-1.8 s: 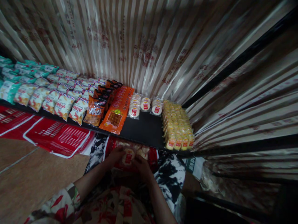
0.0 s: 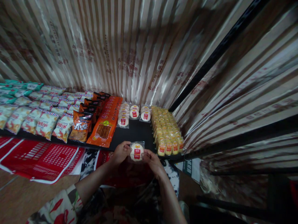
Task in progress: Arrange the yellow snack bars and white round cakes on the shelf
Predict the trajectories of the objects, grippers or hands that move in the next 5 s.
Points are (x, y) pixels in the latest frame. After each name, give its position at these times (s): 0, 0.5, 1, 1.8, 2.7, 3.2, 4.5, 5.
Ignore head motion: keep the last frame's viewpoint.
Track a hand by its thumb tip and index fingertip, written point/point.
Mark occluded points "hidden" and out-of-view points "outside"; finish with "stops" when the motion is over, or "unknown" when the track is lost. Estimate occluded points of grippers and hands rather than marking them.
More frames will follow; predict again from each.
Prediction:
wrapped white round cake with red label: (137, 152) (139, 144) (140, 138) (143, 133) (146, 126) (147, 122) (148, 118) (148, 117)
left hand: (132, 150)/(131, 145) (134, 143)/(132, 140) (135, 138)/(135, 134) (136, 134)/(137, 131) (138, 127)/(139, 124) (140, 124)/(142, 121) (142, 119)/(144, 118) unknown
right hand: (142, 154)/(140, 151) (142, 146)/(141, 144) (144, 141)/(143, 138) (147, 136)/(146, 133) (149, 131)/(149, 127) (147, 129)/(150, 123) (146, 127)/(150, 121) (145, 127)/(149, 121)

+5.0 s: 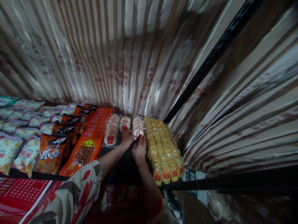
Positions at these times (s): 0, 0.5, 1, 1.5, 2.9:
right hand: (136, 143)/(141, 135) (137, 143)/(141, 135) (137, 143)/(141, 135) (135, 147)/(137, 139) (118, 198)/(118, 184)

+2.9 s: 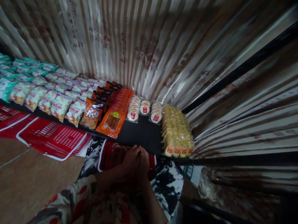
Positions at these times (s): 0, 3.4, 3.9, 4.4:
right hand: (139, 156)/(140, 148) (126, 161)/(121, 153) (123, 160)/(120, 155) (126, 157)/(123, 154)

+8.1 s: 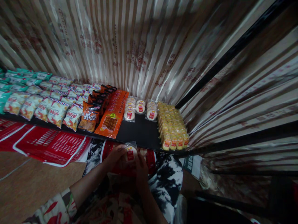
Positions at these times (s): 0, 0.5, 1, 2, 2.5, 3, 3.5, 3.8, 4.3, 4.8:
wrapped white round cake with red label: (130, 154) (136, 147) (142, 138) (150, 127) (151, 122) (153, 119) (153, 118) stops
left hand: (128, 150)/(128, 149) (135, 142)/(131, 142) (140, 138)/(138, 135) (145, 126)/(145, 124) (146, 123)/(147, 118) (147, 119)/(148, 116) stops
right hand: (136, 156)/(136, 152) (142, 151)/(140, 148) (147, 141)/(146, 140) (152, 133)/(154, 128) (152, 130)/(156, 124) (151, 127)/(155, 122) (151, 126)/(155, 121) stops

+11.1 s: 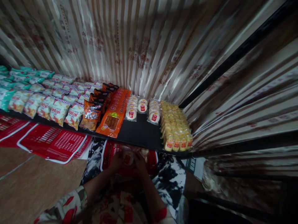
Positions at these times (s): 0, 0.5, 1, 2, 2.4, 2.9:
wrapped white round cake with red label: (128, 158) (132, 159) (135, 158) (141, 147) (142, 143) (143, 136)

